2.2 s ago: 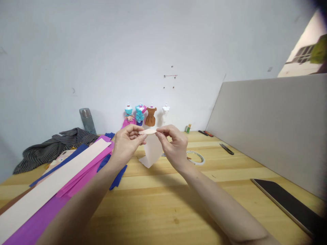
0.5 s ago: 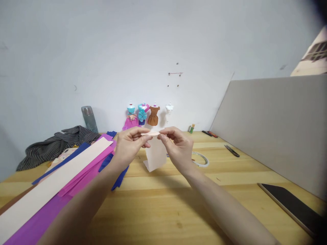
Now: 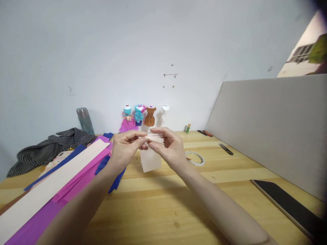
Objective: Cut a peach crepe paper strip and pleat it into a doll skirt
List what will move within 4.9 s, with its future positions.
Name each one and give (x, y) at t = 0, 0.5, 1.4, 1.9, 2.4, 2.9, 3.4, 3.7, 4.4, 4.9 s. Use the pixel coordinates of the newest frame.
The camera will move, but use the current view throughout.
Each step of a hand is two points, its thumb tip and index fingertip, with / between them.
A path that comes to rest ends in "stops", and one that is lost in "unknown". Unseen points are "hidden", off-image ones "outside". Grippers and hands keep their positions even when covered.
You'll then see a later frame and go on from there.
peach crepe paper strip: (151, 151) (152, 152) (157, 154) (156, 155) (153, 153) (154, 153) (153, 153) (150, 153) (148, 151) (149, 149)
right hand: (149, 143)/(151, 133) (151, 140)/(152, 139) (151, 141)/(152, 138) (152, 140)/(152, 139) (154, 139)/(156, 131) (155, 139)/(157, 134) (156, 138)/(157, 137) (157, 137)/(158, 139) (157, 136)/(156, 132) (158, 135)/(157, 136)

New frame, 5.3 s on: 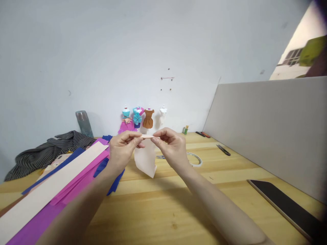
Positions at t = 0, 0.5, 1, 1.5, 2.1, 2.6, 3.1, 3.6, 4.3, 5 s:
peach crepe paper strip: (146, 154) (143, 155) (148, 156) (145, 162) (145, 164) (146, 165) (143, 164) (142, 161) (140, 148) (147, 87)
left hand: (142, 137)/(141, 137) (140, 138)/(141, 137) (143, 141)/(141, 143) (148, 147)/(145, 142) (146, 145)/(143, 148) (147, 146)/(145, 149) (143, 147)/(141, 149) (140, 150)/(140, 151) (133, 143)/(134, 144) (136, 87)/(135, 89)
right hand: (153, 138)/(155, 139) (153, 137)/(155, 140) (152, 139)/(156, 139) (148, 144)/(150, 145) (146, 147)/(146, 146) (146, 147)/(148, 149) (144, 147)/(148, 149) (144, 148)/(146, 149) (143, 138)/(143, 144) (154, 81)/(152, 84)

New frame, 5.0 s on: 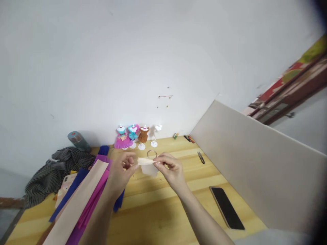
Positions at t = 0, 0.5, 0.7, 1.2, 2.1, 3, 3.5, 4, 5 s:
peach crepe paper strip: (148, 166) (156, 175) (164, 186) (154, 183) (146, 190) (158, 188) (159, 191) (152, 186) (152, 191)
left hand: (137, 165)/(136, 157) (157, 178)/(150, 157) (158, 176)/(151, 174) (147, 178)/(143, 176) (138, 175)/(134, 171) (153, 178)/(147, 174) (146, 176)/(142, 166) (140, 175)/(145, 171) (141, 183)/(136, 181)
right hand: (155, 162)/(153, 164) (166, 169)/(162, 170) (172, 174)/(168, 176) (170, 187)/(167, 162) (156, 175)/(158, 172) (175, 176)/(178, 178) (174, 178)/(175, 174) (174, 172)/(170, 172) (174, 182)/(174, 181)

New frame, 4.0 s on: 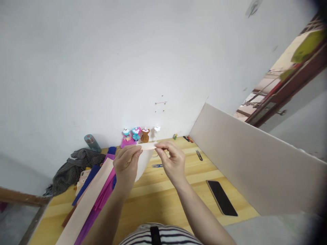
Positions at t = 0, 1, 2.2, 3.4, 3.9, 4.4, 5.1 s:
peach crepe paper strip: (145, 156) (145, 158) (150, 156) (148, 156) (146, 155) (148, 155) (150, 149)
left hand: (139, 151)/(142, 149) (139, 154)/(136, 154) (140, 152)/(139, 151) (139, 156)/(139, 154) (137, 154)/(141, 150) (140, 152)/(140, 151) (142, 156)/(142, 154)
right hand: (158, 148)/(155, 148) (156, 152)/(157, 152) (156, 150)/(155, 150) (159, 154)/(157, 151) (158, 151)/(155, 150) (157, 152)/(156, 151) (160, 154)/(159, 155)

